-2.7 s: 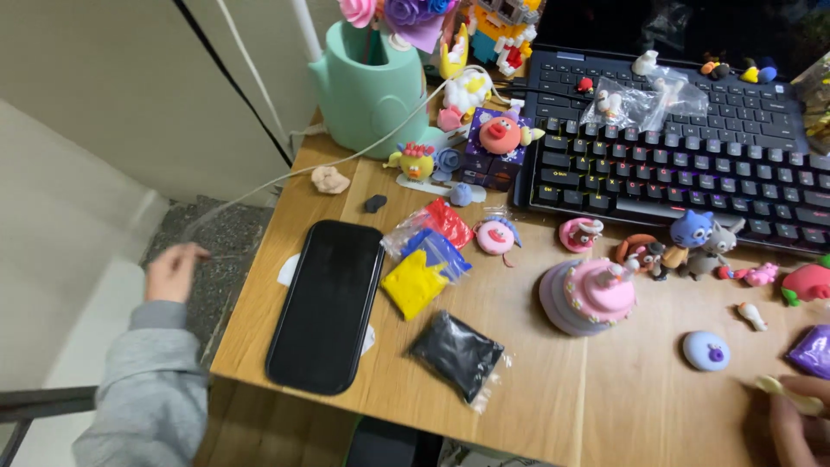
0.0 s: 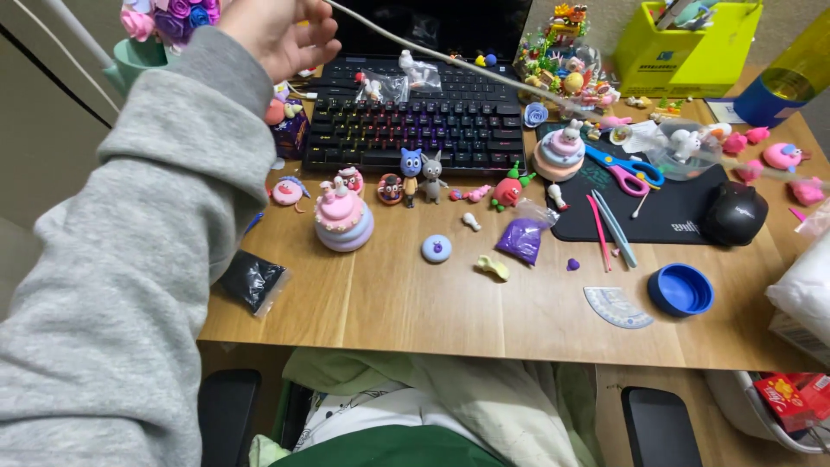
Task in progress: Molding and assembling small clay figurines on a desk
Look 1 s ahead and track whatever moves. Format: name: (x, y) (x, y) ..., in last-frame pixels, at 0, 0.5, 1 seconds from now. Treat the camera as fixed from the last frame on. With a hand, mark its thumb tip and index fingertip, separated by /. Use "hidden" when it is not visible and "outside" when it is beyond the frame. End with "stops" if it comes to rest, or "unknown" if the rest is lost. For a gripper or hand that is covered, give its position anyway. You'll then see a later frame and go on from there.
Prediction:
white cable: (447, 60) (594, 64) (642, 80)
left hand: outside outside/(413, 24) (497, 43)/(446, 57)

